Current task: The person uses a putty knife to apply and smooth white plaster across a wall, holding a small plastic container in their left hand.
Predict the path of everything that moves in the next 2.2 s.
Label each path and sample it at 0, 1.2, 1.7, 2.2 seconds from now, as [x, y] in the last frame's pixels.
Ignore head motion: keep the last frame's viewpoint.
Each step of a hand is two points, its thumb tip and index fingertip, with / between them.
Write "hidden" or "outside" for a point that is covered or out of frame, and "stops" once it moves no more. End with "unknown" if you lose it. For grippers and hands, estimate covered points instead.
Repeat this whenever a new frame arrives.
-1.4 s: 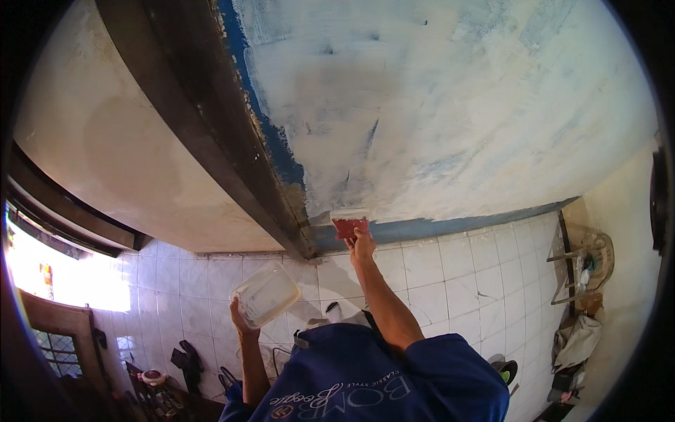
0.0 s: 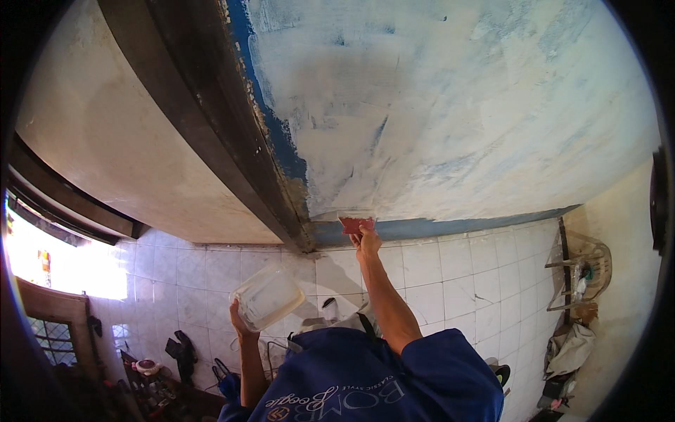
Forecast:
red putty knife: [356, 225] [376, 161] [373, 233] [364, 224]
left hand: [233, 300]/[247, 287] [241, 289]/[256, 277] unknown
right hand: [361, 226]/[363, 224] [397, 168]/[395, 166] [383, 236]/[383, 234] [371, 226]/[370, 223]

